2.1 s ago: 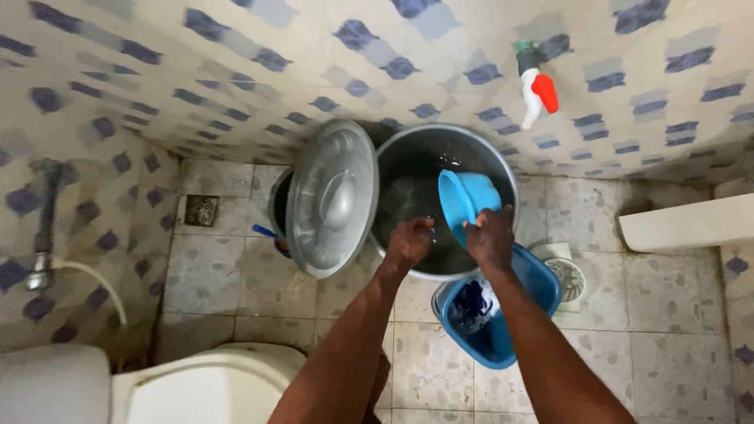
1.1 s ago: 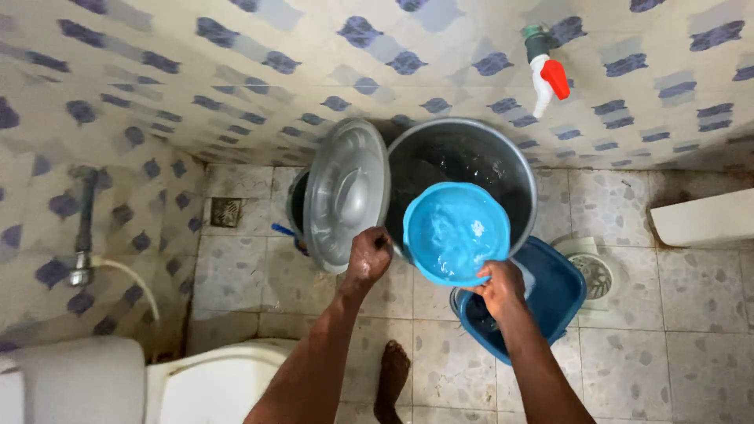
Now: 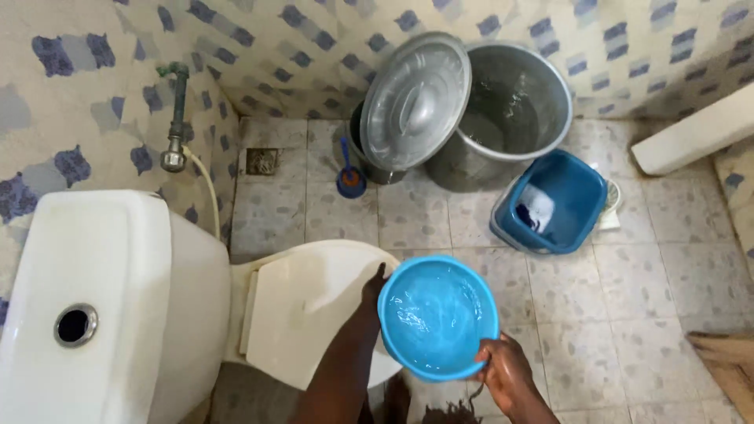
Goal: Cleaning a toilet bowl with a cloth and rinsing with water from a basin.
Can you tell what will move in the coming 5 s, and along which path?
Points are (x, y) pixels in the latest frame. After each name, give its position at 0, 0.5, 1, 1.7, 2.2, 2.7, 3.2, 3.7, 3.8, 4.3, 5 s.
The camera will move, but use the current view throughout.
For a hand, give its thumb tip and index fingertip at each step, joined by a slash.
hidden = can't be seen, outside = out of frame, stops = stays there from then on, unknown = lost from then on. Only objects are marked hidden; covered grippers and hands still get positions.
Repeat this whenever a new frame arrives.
light blue round plastic basin: (438, 317) (436, 307) (433, 293) (276, 291) (236, 275) (249, 287) (124, 323) (68, 369) (52, 362) (35, 299) (58, 84)
white toilet lid: (318, 312) (322, 311) (277, 325) (189, 305) (237, 280) (213, 285) (174, 287) (173, 276) (165, 277) (176, 267) (172, 286)
left hand: (386, 268)/(403, 262) (410, 280)/(415, 266) (349, 274)/(341, 255) (162, 326)/(160, 265) (242, 288)/(238, 290) (219, 293)/(219, 288) (127, 328)/(137, 319) (148, 324)/(161, 316) (139, 325)/(139, 318) (155, 298)/(166, 297) (95, 287)/(119, 286)

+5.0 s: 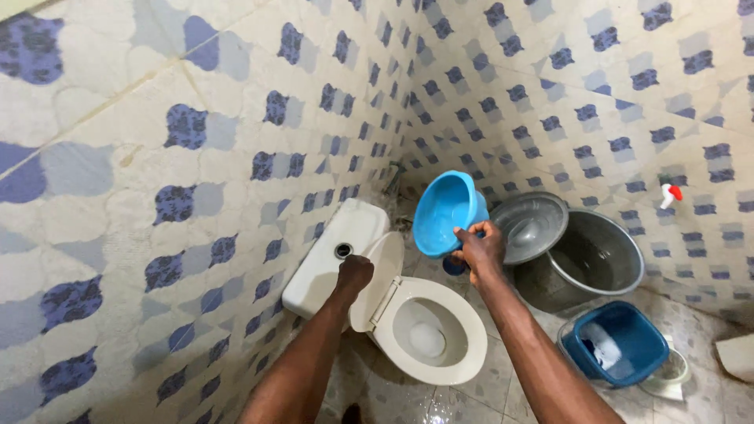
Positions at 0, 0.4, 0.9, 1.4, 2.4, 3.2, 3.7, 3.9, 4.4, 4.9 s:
light blue round plastic basin: (450, 214) (438, 248) (474, 248) (548, 285) (655, 263) (588, 258) (590, 274) (608, 272) (529, 253) (471, 242)
left hand: (366, 264)/(369, 269) (380, 276)/(379, 275) (406, 281)/(401, 285) (479, 292)/(474, 293) (620, 256)/(622, 258) (564, 257)/(564, 258) (582, 237)/(580, 238) (578, 248)/(576, 249) (465, 280)/(469, 280) (390, 321)/(390, 319)
right hand: (456, 227)/(469, 235) (442, 265)/(455, 267) (482, 272)/(497, 276) (577, 303)/(580, 310) (673, 272)/(672, 283) (589, 272)/(595, 268) (615, 288)/(611, 287) (638, 282)/(631, 279) (560, 245)/(546, 240) (501, 232)/(490, 228)

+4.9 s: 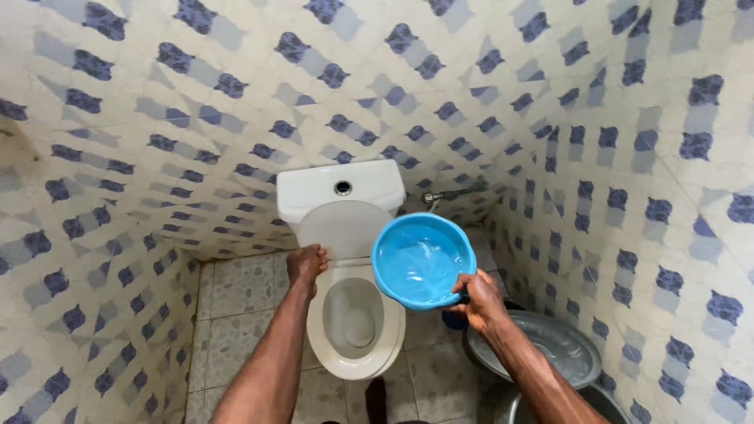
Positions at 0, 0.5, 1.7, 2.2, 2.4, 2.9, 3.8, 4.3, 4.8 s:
light blue round plastic basin: (423, 260) (392, 252) (514, 283) (465, 250) (432, 253) (421, 295) (449, 271) (393, 270) (415, 199)
left hand: (318, 246)/(322, 246) (331, 251)/(335, 254) (421, 312)/(427, 311) (405, 266)/(409, 271) (366, 264)/(372, 269) (356, 310)/(357, 313) (399, 295)/(402, 299) (359, 281)/(363, 286) (353, 260)/(355, 263)
right hand: (456, 283)/(456, 273) (426, 269)/(428, 256) (557, 307)/(552, 295) (510, 262)/(508, 253) (476, 259)/(475, 253) (451, 299)/(450, 293) (475, 280)/(484, 280) (424, 273)/(433, 268) (434, 214)/(445, 211)

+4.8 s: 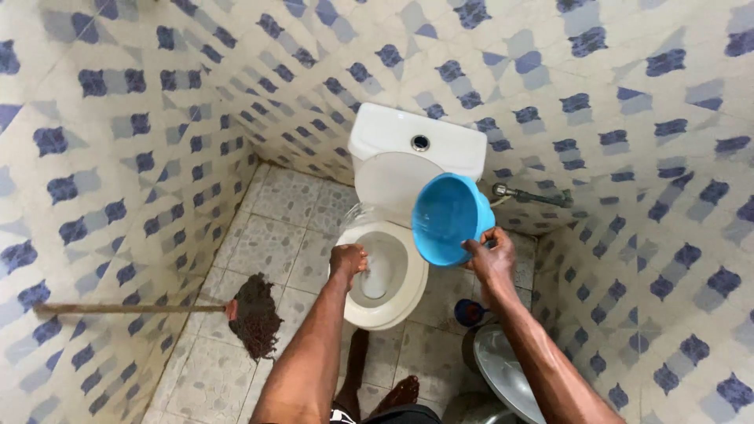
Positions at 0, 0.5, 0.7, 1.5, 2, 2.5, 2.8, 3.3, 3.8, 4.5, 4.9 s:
light blue round plastic basin: (451, 219) (452, 225) (447, 220) (464, 251) (540, 379) outside outside stops
left hand: (361, 247)/(363, 250) (399, 235)/(406, 239) (405, 229)/(407, 233) (423, 255)/(425, 263) (496, 338)/(496, 348) outside outside (424, 340)/(425, 334) (316, 281)/(324, 276) (278, 234)/(292, 231) (302, 176)/(314, 177)
right hand: (465, 243)/(478, 244) (470, 254)/(483, 256) (478, 249)/(489, 252) (510, 293)/(528, 272) outside outside outside (487, 379)/(477, 373) (346, 289)/(350, 285) (303, 235)/(303, 236) (344, 172)/(340, 175)

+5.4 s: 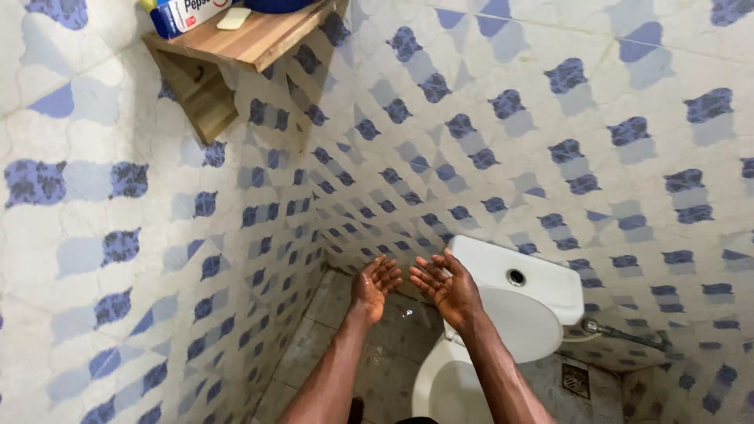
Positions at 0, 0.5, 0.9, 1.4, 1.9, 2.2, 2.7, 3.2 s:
left hand: (376, 261)/(384, 256) (400, 252)/(407, 258) (451, 343)/(459, 353) outside outside outside outside outside
right hand: (448, 253)/(436, 262) (459, 277)/(445, 278) (484, 416)/(470, 406) outside outside outside outside outside

